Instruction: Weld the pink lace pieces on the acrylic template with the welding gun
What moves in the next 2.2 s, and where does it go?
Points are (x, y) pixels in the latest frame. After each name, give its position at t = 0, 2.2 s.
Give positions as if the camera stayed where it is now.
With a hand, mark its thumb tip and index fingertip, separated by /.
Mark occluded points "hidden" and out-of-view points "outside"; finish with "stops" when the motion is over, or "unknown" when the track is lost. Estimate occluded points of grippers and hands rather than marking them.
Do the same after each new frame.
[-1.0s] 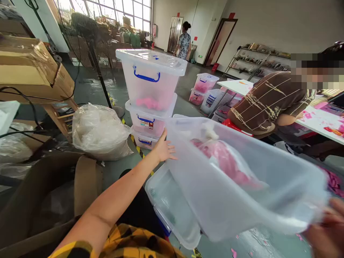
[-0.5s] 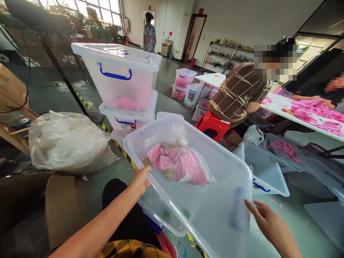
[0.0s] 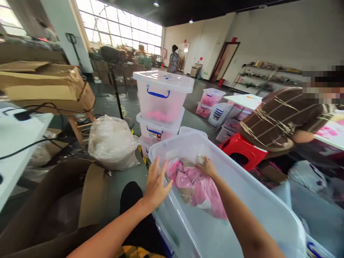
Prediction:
large open translucent storage bin: (220, 197) (210, 186)
clear plastic lace packaging bag: (196, 185) (195, 211)
left hand: (169, 179)/(167, 162) (191, 196)/(200, 190)
right hand: (197, 160)/(200, 156) (197, 200)/(200, 204)

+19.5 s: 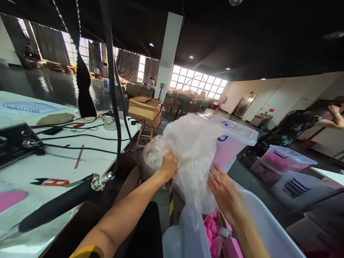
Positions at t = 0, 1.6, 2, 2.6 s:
clear plastic lace packaging bag: (192, 158) (160, 157) (160, 157) (162, 150)
left hand: (184, 154)/(183, 150) (150, 164)/(150, 168) (150, 166)/(148, 173) (151, 165)/(151, 169)
right hand: (217, 178)/(215, 165) (159, 164)/(155, 163) (149, 163)/(149, 162) (151, 148)/(151, 148)

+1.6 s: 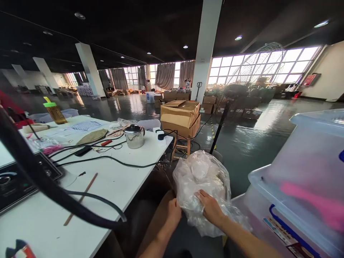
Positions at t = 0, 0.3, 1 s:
left hand: (184, 198)/(185, 204) (184, 203)/(181, 216) (184, 205)/(185, 211)
right hand: (199, 204)/(192, 200) (183, 195)/(183, 192) (184, 176)/(184, 175)

